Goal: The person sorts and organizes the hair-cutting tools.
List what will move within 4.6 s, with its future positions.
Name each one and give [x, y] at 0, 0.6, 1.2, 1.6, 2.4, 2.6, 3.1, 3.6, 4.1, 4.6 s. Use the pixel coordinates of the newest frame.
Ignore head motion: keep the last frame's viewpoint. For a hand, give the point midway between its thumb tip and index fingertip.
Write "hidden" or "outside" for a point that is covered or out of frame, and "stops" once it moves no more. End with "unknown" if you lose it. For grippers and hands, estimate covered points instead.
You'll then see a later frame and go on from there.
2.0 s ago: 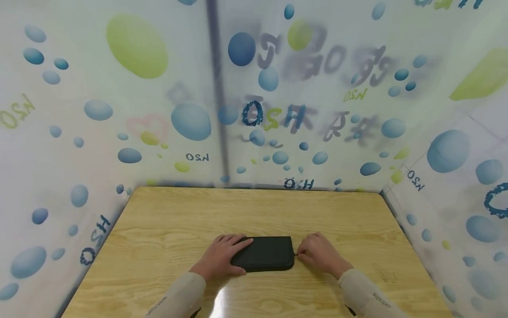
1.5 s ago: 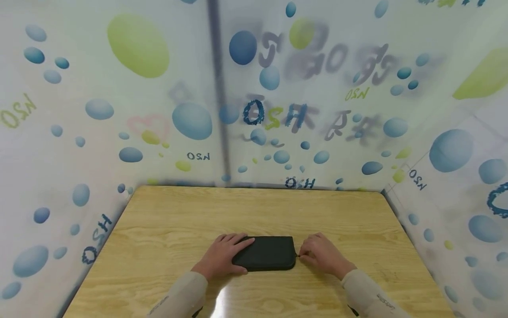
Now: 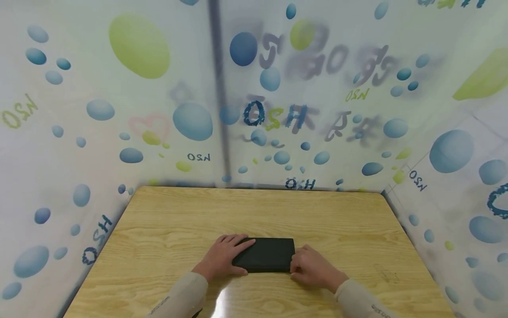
left hand: [247, 257] [248, 256] [248, 257] [250, 255] [256, 257] [257, 258] [255, 261] [256, 266] stops
right hand: [287, 277] [279, 279] [279, 274] [282, 263] [283, 238] [282, 234] [281, 232] [281, 232] [283, 234] [284, 238]

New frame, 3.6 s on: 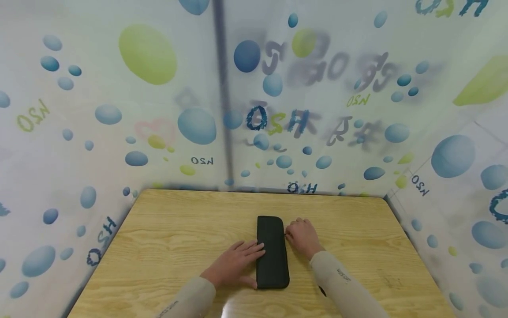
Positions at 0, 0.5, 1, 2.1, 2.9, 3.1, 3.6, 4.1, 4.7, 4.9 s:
black zippered tool case: [272, 251] [272, 251] [272, 251] [272, 251] [271, 250] [271, 247] [270, 239] stops
left hand: [258, 269] [257, 268] [257, 268] [257, 269] [259, 268] [259, 264] [260, 257] unknown
right hand: [283, 236] [284, 238] [286, 241] [287, 251] [286, 253] [286, 249] [285, 241] [287, 246] [289, 252] [289, 252]

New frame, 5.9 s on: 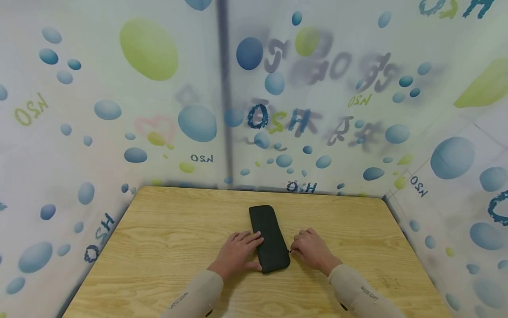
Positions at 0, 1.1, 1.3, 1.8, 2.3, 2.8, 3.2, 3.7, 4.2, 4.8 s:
right hand: [288, 252] [287, 267] [286, 269] [283, 272] [279, 274] [280, 274] [279, 273] [268, 276] [264, 277] [262, 279]

